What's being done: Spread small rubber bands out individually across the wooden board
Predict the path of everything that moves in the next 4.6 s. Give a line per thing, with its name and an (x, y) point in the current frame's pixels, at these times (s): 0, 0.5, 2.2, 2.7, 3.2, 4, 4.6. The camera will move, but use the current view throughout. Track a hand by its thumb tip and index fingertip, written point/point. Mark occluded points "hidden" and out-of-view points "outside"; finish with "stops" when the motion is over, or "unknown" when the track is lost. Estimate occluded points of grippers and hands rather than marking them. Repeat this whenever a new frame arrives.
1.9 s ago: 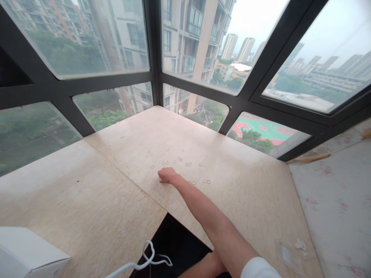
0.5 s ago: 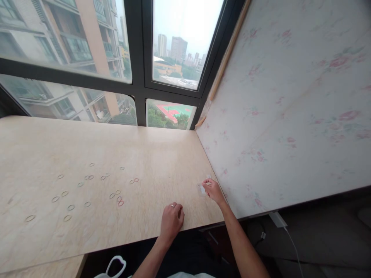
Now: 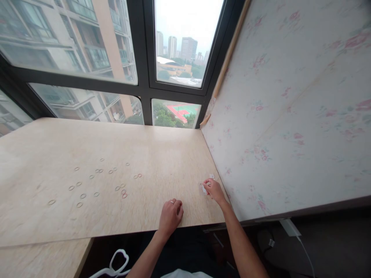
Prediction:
small yellowish rubber band: (77, 168) (77, 168) (71, 173) (75, 173) (99, 162) (201, 180) hidden
left hand: (180, 206)/(182, 207) (180, 206)/(181, 207) (68, 175)/(72, 171) (75, 172)/(77, 173) (97, 162)/(99, 161) (200, 180)/(201, 181) (193, 179)/(194, 178)

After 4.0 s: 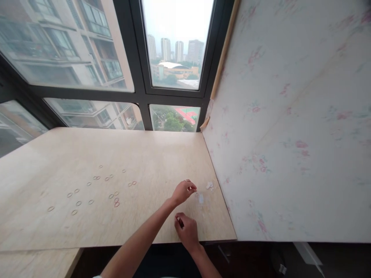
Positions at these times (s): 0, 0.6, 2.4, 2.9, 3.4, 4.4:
small pale rubber band: (101, 166) (101, 166) (101, 166) (106, 169) (127, 174) (199, 191)
left hand: (195, 190)/(197, 190) (187, 188)/(189, 187) unknown
right hand: (178, 218)/(175, 218) (177, 219)/(174, 219) (102, 173)/(105, 170) (105, 176)/(109, 173) (125, 174)/(128, 176) (199, 192)/(199, 190)

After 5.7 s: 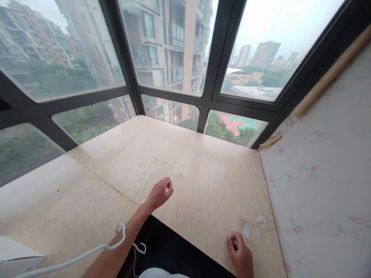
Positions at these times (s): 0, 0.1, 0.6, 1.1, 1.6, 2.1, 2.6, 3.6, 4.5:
small olive rubber band: (141, 164) (141, 164) (141, 164) (141, 164) (140, 167) (148, 166) (201, 177) (243, 217) hidden
left hand: (170, 186)/(170, 188) (167, 184)/(167, 186) (153, 181)/(154, 180) (138, 166)/(138, 163) (140, 165)/(141, 168) (148, 165)/(148, 167) (202, 174)/(198, 176) (240, 213)/(245, 217) (210, 222)/(211, 224)

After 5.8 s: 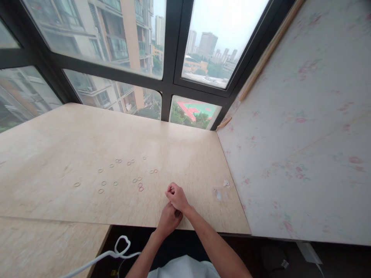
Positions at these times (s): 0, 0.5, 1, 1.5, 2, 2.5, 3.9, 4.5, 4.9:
small reddish-brown rubber band: (140, 185) (140, 185) (140, 185) (140, 185) (140, 185) (140, 187) (219, 188) hidden hidden
left hand: (179, 211)/(182, 210) (179, 210)/(181, 210) (178, 213)/(180, 212) (177, 216)/(178, 214) (178, 216)/(179, 213) (178, 216)/(180, 214) (179, 210)/(181, 211) (181, 208)/(182, 210) (165, 199)/(164, 199)
right hand: (168, 193)/(169, 193) (160, 189)/(160, 188) (151, 177)/(149, 171) (141, 180)/(138, 177) (141, 177)/(139, 178) (143, 188)/(141, 187) (219, 187)/(220, 189) (228, 189)/(226, 190) (207, 205)/(204, 206)

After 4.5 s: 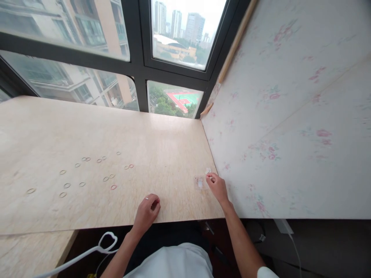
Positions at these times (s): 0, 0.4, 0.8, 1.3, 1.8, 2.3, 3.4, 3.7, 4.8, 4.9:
small red rubber band: (114, 187) (114, 187) (114, 189) (121, 189) (188, 182) (203, 177) hidden hidden hidden hidden
small red rubber band: (131, 166) (131, 166) (131, 166) (131, 166) (131, 166) (131, 166) (131, 166) (131, 166) (145, 174) (152, 175)
left hand: (157, 203)/(159, 204) (138, 196)/(138, 195) (113, 188)/(113, 188) (120, 189)/(122, 191) (187, 181)/(187, 182) (202, 177)/(204, 177) (162, 195)/(165, 196) (160, 201)/(161, 200) stops
right hand: (207, 177)/(206, 179) (185, 196)/(184, 198) (184, 198)/(182, 199) (184, 198)/(182, 199) (184, 197)/(181, 197) (185, 199)/(185, 203) (172, 188)/(172, 189) (136, 171)/(134, 168) (145, 176)/(147, 175) (152, 176)/(153, 176)

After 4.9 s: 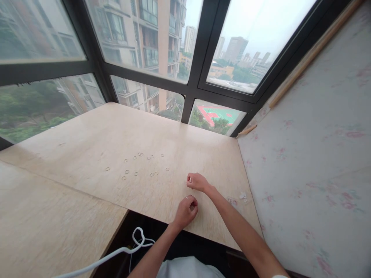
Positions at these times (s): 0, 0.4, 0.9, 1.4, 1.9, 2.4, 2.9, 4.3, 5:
small red rubber band: (187, 181) (230, 199) (235, 202) hidden hidden hidden hidden hidden hidden
small olive rubber band: (148, 158) (148, 158) (148, 158) (148, 158) (148, 158) (149, 159) (187, 162) (242, 197) (238, 199)
left hand: (194, 207)/(196, 207) (195, 205)/(196, 206) (196, 205)/(197, 206) (187, 191)/(187, 192) (147, 160)/(148, 159) (149, 159)/(150, 160) (187, 161)/(187, 161) (239, 196)/(243, 197) (237, 198)/(240, 200)
right hand: (188, 183)/(188, 182) (230, 197)/(231, 199) (242, 200)/(240, 200) (212, 213)/(209, 213) (213, 212)/(211, 212) (213, 212)/(210, 211) (214, 211)/(210, 210) (215, 212)/(213, 215) (216, 212)/(214, 216)

